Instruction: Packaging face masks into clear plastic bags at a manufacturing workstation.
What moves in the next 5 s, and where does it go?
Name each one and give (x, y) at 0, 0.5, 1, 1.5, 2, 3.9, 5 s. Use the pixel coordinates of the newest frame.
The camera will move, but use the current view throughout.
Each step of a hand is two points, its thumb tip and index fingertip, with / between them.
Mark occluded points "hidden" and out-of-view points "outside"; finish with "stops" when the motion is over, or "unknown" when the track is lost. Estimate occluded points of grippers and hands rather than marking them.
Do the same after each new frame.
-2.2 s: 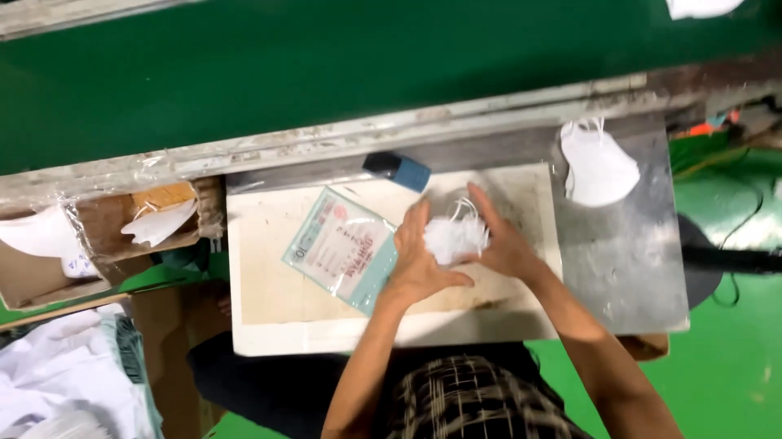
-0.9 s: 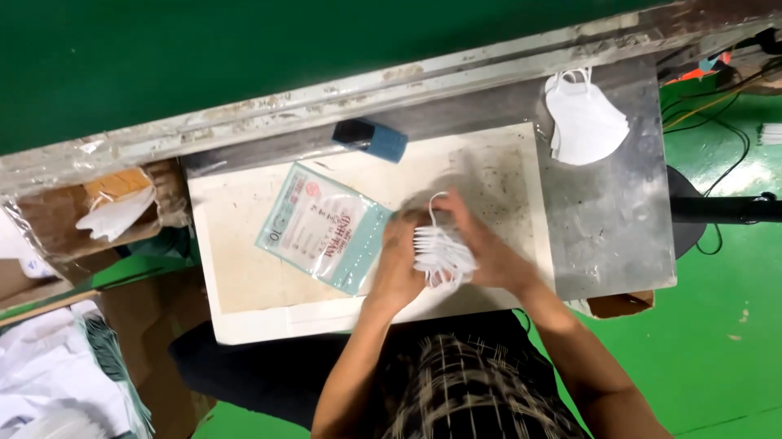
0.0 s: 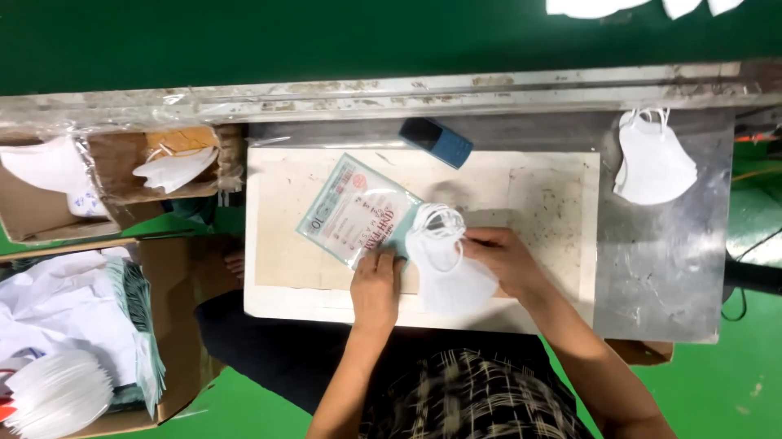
stack of white face masks: (450, 268) (440, 277) (451, 259) (380, 250) (410, 276) hidden hidden
clear and teal printed plastic bag: (360, 216) (372, 223) (395, 192) (300, 287) (380, 301) hidden hidden
stack of teal printed plastic bags: (138, 327) (138, 327) (138, 327) (138, 327) (138, 327) (138, 327) (146, 213)
left hand: (399, 262)/(392, 249) (397, 270)/(391, 257) (388, 284)/(366, 272) (368, 271)/(357, 246) (382, 296)/(366, 270) outside (107, 261)/(103, 231)
right hand: (462, 246)/(456, 237) (441, 257)/(437, 257) (461, 224)/(454, 214) (401, 267)/(396, 229) (429, 287)/(412, 277) (514, 203)/(510, 189) (343, 195)/(314, 198)

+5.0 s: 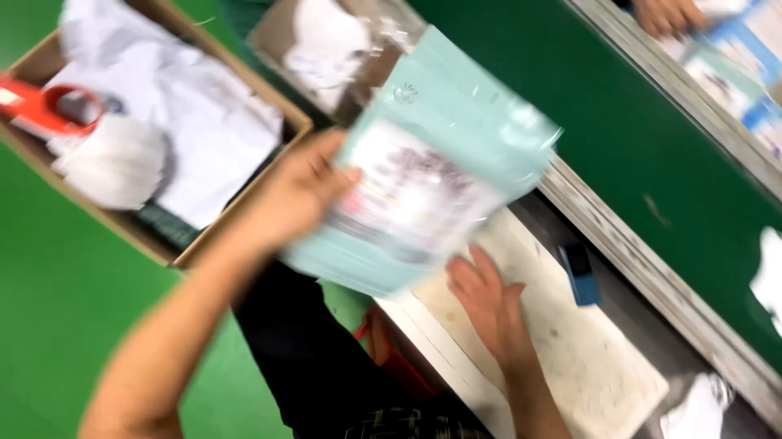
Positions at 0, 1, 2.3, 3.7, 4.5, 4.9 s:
stack of teal printed plastic bags: (418, 171) (437, 305) (453, 249) (480, 240) stops
stack of white face masks: hidden outside outside outside (502, 394) (510, 371)
left hand: (358, 172)/(366, 145) (424, 295)/(426, 270) (436, 228)/(438, 213) (774, 310)/outside (487, 409)/(508, 362) (476, 381)/(477, 358)
right hand: (522, 283)/(473, 249) (446, 318)/(454, 308) (580, 362)/(580, 354) outside (492, 408)/(536, 364) (500, 397)/(562, 360)

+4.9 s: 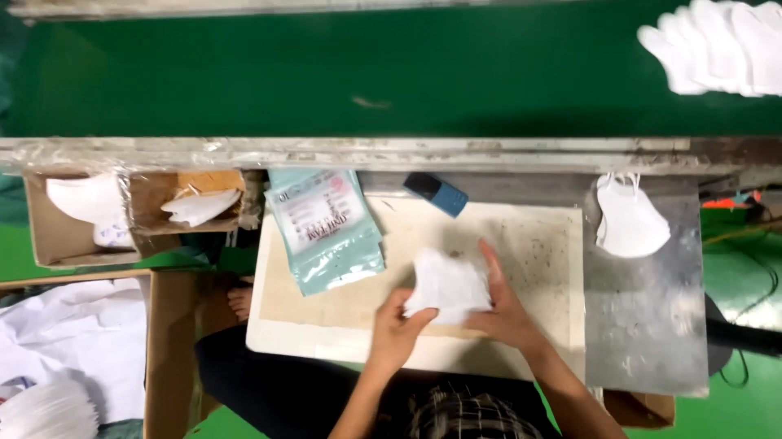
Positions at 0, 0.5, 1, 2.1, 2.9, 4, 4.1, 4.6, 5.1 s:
stack of white face masks: (448, 288) (417, 327) (451, 299) (434, 280) (427, 304) (380, 303) (388, 304) (423, 351) (415, 336)
clear and teal printed plastic bag: (326, 232) (326, 232) (326, 232) (329, 221) (376, 252) (357, 309) (371, 308) (424, 344) (419, 329)
left hand: (436, 317)/(427, 298) (429, 401)/(427, 384) (433, 320)/(416, 281) (333, 258)/(329, 245) (389, 297)/(391, 296) (415, 305)/(412, 284) (426, 330)/(419, 309) (417, 338)/(415, 331) (381, 319)/(382, 309)
right hand: (454, 315)/(478, 242) (499, 284)/(500, 255) (458, 316)/(451, 287) (448, 265)/(442, 257) (435, 283)/(428, 267) (423, 302)/(407, 280) (436, 301)/(420, 291) (435, 343)/(438, 340) (462, 301)/(461, 285)

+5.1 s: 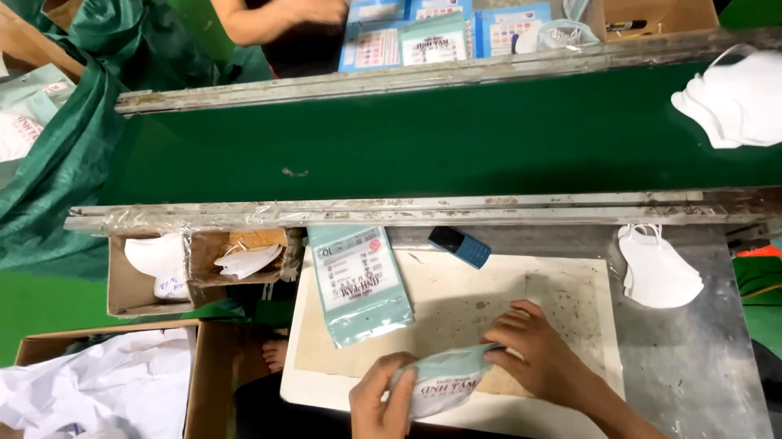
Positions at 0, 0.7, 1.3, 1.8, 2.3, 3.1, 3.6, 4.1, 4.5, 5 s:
stack of white face masks: (442, 390) (472, 399) (469, 394) (476, 400) (341, 275) hidden hidden hidden hidden hidden
clear and teal printed plastic bag: (445, 382) (469, 393) (469, 389) (476, 398) (336, 260) hidden hidden hidden hidden hidden
stack of white face masks: (731, 104) (731, 104) (731, 104) (731, 104) (731, 104) (582, 120) (503, 314) (476, 340) (459, 367) (470, 372)
left hand: (411, 371)/(412, 363) (457, 391)/(455, 376) (446, 384)/(443, 380) (479, 388)/(473, 381) (310, 332)/(313, 315) (528, 145)/(518, 128) (475, 366)/(460, 298) (491, 386)/(472, 321) (440, 411)/(435, 383) (461, 404)/(454, 380)
right hand: (486, 357)/(486, 342) (484, 375)/(487, 369) (502, 372)/(504, 367) (502, 381)/(502, 368) (525, 343)/(522, 304) (568, 171)/(564, 155) (503, 344)/(505, 285) (470, 378)/(480, 294) (513, 336)/(515, 285) (485, 337)/(486, 296)

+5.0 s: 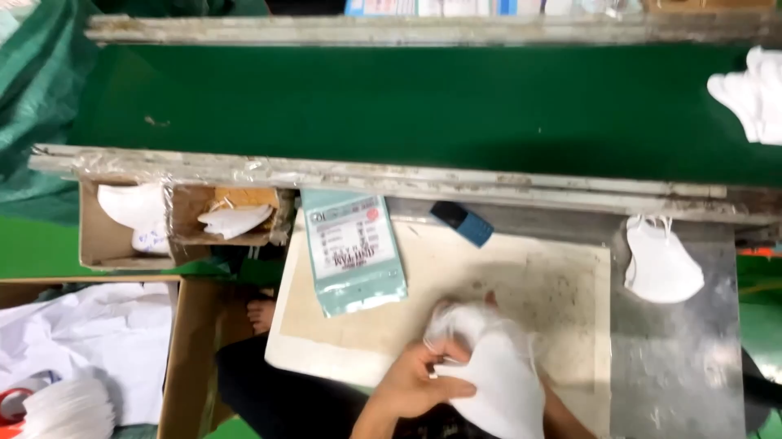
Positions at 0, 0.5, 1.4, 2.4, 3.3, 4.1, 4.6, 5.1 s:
stack of white face masks: (491, 368) (469, 325) (442, 314) (441, 334) (418, 355) (414, 383) (430, 405) (435, 376)
clear and teal printed plastic bag: (354, 254) (354, 254) (361, 248) (405, 277) (388, 354) (413, 357) (427, 379) (442, 349)
left hand: (470, 392)/(464, 366) (459, 339)/(448, 307) (356, 283)/(357, 276) (426, 342)/(419, 313) unknown
right hand: (495, 319)/(498, 276) (461, 353)/(461, 313) (459, 306)/(452, 293) (457, 307)/(450, 302) (448, 341)/(441, 328) (460, 333)/(457, 322) (461, 352)/(463, 339) (490, 331)/(483, 299)

